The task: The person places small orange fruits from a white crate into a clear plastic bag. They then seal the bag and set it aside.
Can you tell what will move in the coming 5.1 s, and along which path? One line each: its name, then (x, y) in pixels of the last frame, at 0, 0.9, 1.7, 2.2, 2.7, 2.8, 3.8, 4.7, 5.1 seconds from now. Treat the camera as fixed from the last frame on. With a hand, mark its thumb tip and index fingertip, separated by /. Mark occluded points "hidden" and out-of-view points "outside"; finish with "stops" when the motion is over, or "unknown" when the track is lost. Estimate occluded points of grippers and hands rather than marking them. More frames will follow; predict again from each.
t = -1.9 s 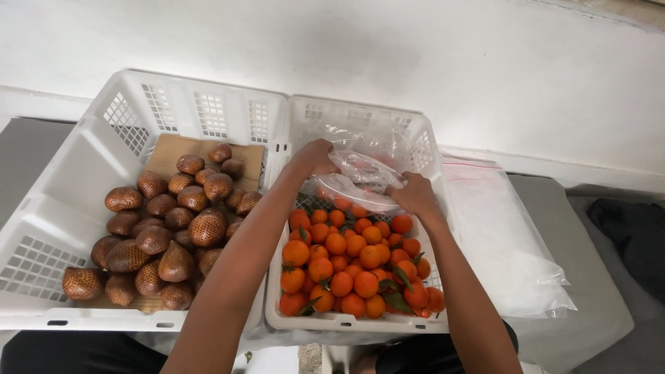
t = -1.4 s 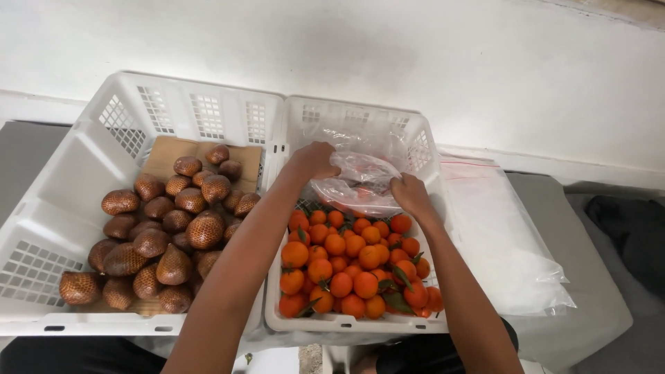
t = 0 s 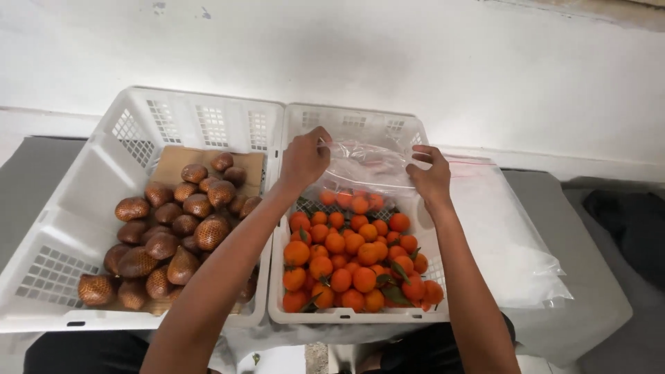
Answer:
clear zip bag with red stripe: (364, 175) (369, 161) (358, 157) (365, 157) (372, 151) (374, 146) (350, 174) (352, 202) (347, 203)
left hand: (323, 150)/(329, 144) (295, 108)/(293, 112) (295, 99)/(293, 92) (315, 181)/(319, 170) (309, 125)/(309, 146) (310, 118)/(308, 127) (319, 169)/(304, 177) (334, 170)/(332, 168) (336, 165)/(336, 164)
right hand: (410, 172)/(414, 150) (470, 150)/(470, 146) (444, 126)/(465, 105) (397, 172)/(417, 145) (428, 140)/(420, 154) (427, 134)/(416, 151) (394, 156)/(437, 128) (348, 179)/(350, 168) (347, 181)/(352, 171)

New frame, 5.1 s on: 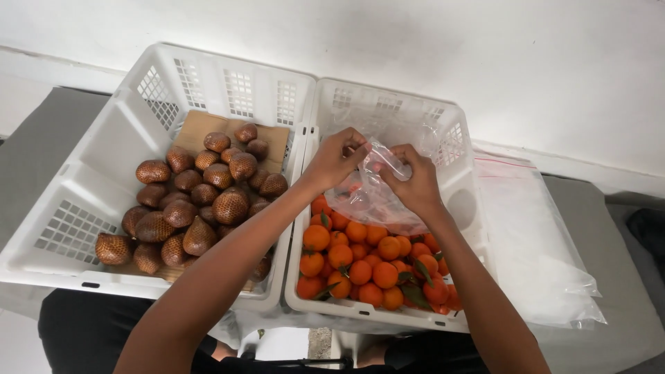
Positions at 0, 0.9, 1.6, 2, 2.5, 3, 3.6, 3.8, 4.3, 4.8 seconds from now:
left hand: (369, 149)/(369, 147) (377, 162)/(378, 155) (374, 156)/(370, 153) (372, 159)/(376, 152) (373, 162)/(375, 158) (375, 161)/(376, 157) (364, 147)/(367, 144) (364, 142)/(365, 141) (365, 144)/(367, 143) (379, 164)/(383, 158)
right hand: (379, 166)/(386, 157) (375, 164)/(376, 160) (379, 164)/(381, 163) (382, 162)/(381, 164) (377, 164)/(375, 164) (378, 163)/(379, 161) (384, 159)/(385, 157) (385, 160)/(385, 157) (385, 162)/(382, 160) (378, 168)/(375, 161)

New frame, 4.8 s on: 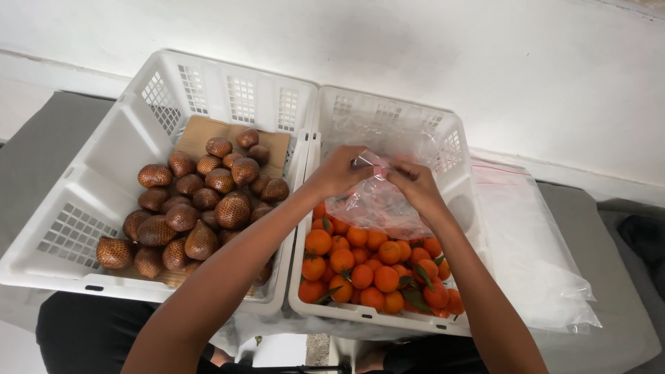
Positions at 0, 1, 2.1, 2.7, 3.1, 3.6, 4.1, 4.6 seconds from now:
left hand: (382, 169)/(386, 164) (384, 173)/(374, 168) (376, 169)/(371, 165) (382, 169)/(379, 160) (379, 178)/(380, 164) (361, 174)/(368, 169) (353, 169)/(359, 167) (364, 174)/(362, 170)

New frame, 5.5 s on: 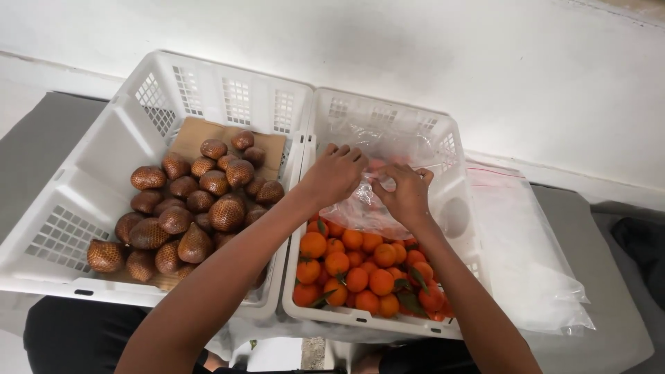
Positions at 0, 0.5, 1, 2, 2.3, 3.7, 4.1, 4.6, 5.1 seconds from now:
left hand: (356, 175)/(358, 168) (347, 179)/(358, 175) (351, 178)/(362, 176) (354, 187)/(359, 190) (352, 187)/(354, 188) (352, 192)/(352, 191) (352, 192)/(361, 190) (353, 184)/(362, 184) (348, 181)/(360, 174)
right hand: (373, 180)/(376, 175) (366, 187)/(372, 180) (366, 190)/(366, 184) (368, 200)/(363, 194) (369, 198)/(365, 193) (367, 195)/(365, 192) (364, 191)/(364, 188) (363, 190)/(365, 187) (368, 187)/(371, 184)

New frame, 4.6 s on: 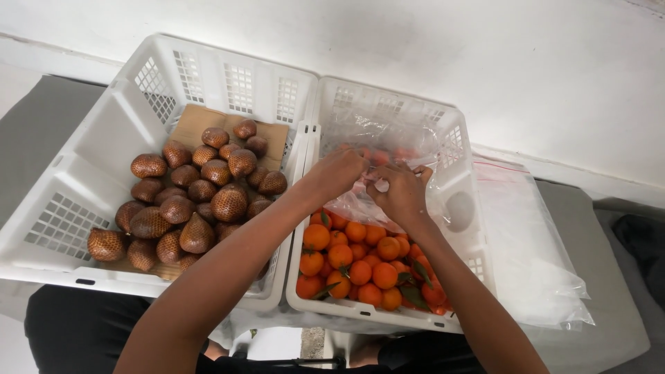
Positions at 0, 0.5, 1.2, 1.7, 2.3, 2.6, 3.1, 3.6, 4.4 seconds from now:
left hand: (358, 177)/(366, 176) (352, 173)/(365, 166) (357, 174)/(366, 165) (355, 173)/(366, 164) (360, 174)/(366, 166) (357, 171)/(359, 163) (362, 178)/(365, 165) stops
right hand: (368, 183)/(369, 180) (372, 180)/(376, 177) (369, 181)/(372, 176) (370, 182)/(375, 175) (373, 182)/(374, 176) (379, 176)/(381, 170) (376, 179)/(379, 175) (373, 182)/(375, 177) (376, 178)/(376, 174)

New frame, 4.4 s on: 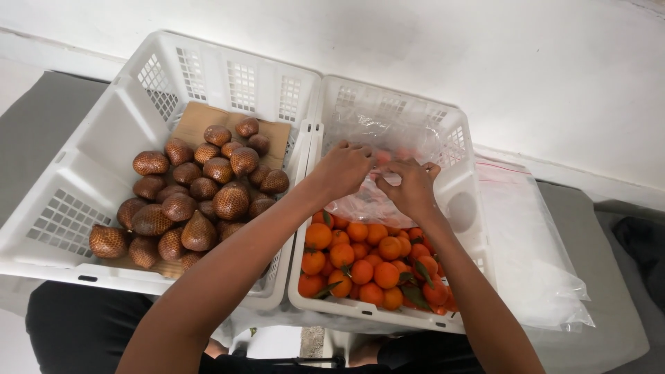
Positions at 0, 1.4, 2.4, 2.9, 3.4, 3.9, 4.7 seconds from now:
left hand: (360, 173)/(370, 165) (359, 173)/(365, 160) (351, 162)/(361, 157) (351, 161)/(360, 156) (348, 164)/(355, 160) (327, 149)/(336, 145) (359, 161)/(367, 160)
right hand: (378, 177)/(378, 173) (380, 174)/(384, 168) (392, 168)/(391, 164) (383, 169)/(383, 165) (381, 172)/(381, 168) (400, 165)/(399, 160) (392, 169)/(389, 166)

